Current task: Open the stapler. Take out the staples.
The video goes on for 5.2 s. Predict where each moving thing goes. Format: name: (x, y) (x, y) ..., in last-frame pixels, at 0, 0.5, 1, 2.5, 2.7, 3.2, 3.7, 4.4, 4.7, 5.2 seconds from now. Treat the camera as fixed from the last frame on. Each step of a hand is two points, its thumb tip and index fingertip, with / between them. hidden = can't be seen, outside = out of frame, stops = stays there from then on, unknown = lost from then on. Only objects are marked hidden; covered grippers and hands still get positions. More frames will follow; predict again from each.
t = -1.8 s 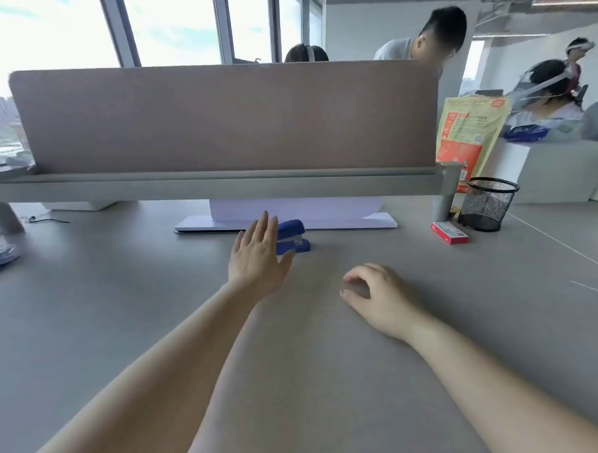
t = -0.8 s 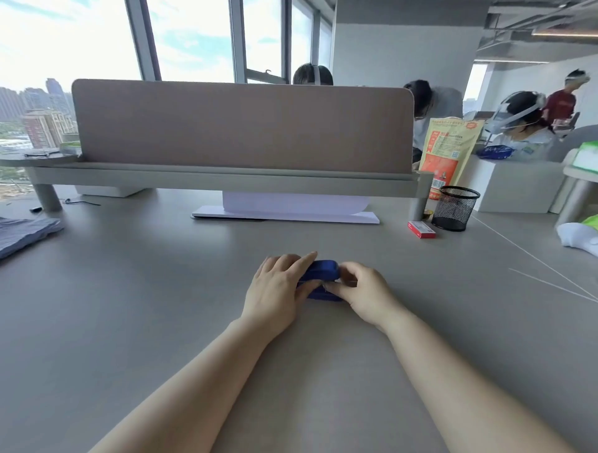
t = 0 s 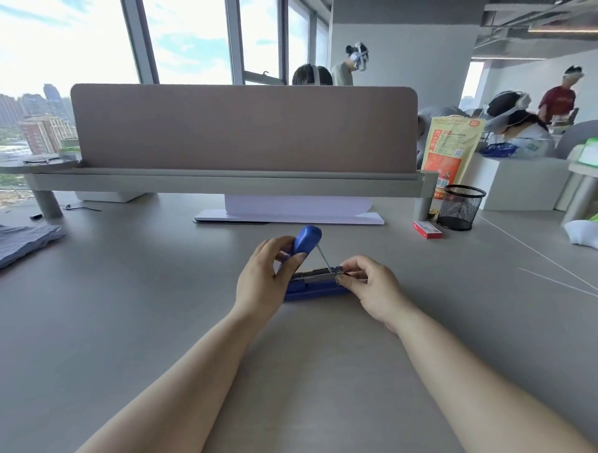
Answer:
blue stapler: (308, 278) (306, 279) (298, 276) (292, 276) stops
red and white staple box: (427, 230) (427, 230) (427, 230) (427, 230) (427, 230) (442, 275) (433, 305) (438, 306) (436, 306) (441, 309)
left hand: (300, 252)/(299, 241) (274, 248)/(271, 242) (259, 267)/(240, 253) (453, 295)/(436, 273) (452, 296)/(434, 275) (441, 296)/(432, 291) (441, 319)/(427, 283) (445, 320)/(433, 287) (448, 323)/(442, 294) (448, 323)/(438, 290)
right hand: (335, 275)/(337, 271) (345, 271)/(347, 269) (349, 274)/(349, 270) (434, 244)/(437, 224) (434, 243)/(434, 228) (460, 297)/(449, 276) (451, 322)/(458, 297) (449, 319)/(457, 292) (457, 324)/(464, 296) (471, 328)/(473, 299)

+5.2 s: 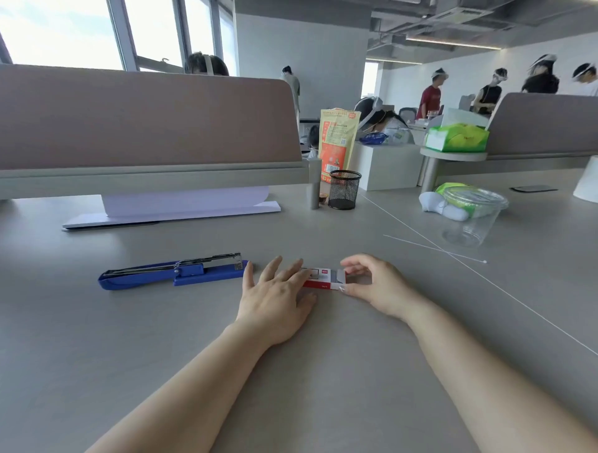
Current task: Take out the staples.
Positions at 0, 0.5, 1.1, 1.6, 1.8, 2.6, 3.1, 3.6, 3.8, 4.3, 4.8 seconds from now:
silver strip of staples: hidden hidden hidden hidden hidden (350, 261) (357, 276) (350, 291) (350, 294) (348, 287) (342, 297)
right hand: (339, 290)/(340, 265) (350, 276)/(345, 273) (344, 272)/(336, 271) (340, 270)/(335, 269) (341, 270)/(336, 267) (352, 252)/(351, 243) (357, 271)/(351, 260) (347, 283)/(339, 266) (349, 285)/(338, 268) (347, 280)/(340, 256) (341, 287)/(333, 262)

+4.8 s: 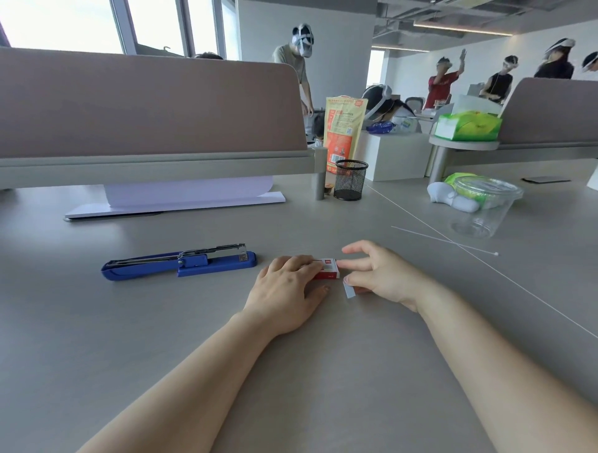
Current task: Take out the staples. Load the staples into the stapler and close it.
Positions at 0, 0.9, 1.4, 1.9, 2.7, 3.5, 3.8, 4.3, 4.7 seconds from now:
red and white staple box: (324, 269) (311, 265) stops
silver strip of staples: (349, 289) (334, 250) (245, 237) (234, 241) (227, 252) (225, 254) (214, 257) hidden hidden
left hand: (328, 283)/(325, 257) (302, 265)/(294, 225) (189, 264)/(182, 234) (181, 260)/(183, 243) (178, 261)/(184, 253) (179, 260)/(185, 253) (179, 260)/(185, 252) (177, 261)/(171, 245) (151, 254)/(123, 244)
right hand: (348, 279)/(340, 253) (338, 242)/(329, 232) (254, 229)/(242, 222) (244, 238)/(236, 226) (234, 244)/(231, 244) (238, 250)/(229, 250) (257, 260)/(226, 252) (259, 258)/(244, 245) (245, 264)/(243, 246)

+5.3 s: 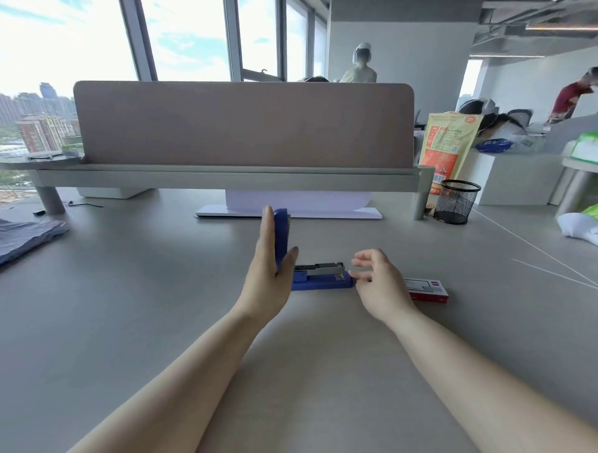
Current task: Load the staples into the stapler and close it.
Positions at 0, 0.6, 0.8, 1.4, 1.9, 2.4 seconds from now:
blue stapler: (303, 272) (321, 270) (322, 273) (321, 271) (326, 270) (328, 239)
red and white staple box: (424, 290) (424, 290) (424, 290) (424, 290) (418, 289) (384, 246)
left hand: (293, 250)/(271, 207) (314, 276)/(314, 245) (316, 279)/(317, 250) (316, 283)/(314, 246) (338, 294)/(312, 250) (336, 256)/(317, 224)
right hand: (363, 279)/(355, 258) (367, 264)/(350, 238) (366, 274)/(340, 251) (364, 269)/(344, 243) (416, 298)/(410, 286) (366, 258)/(373, 239)

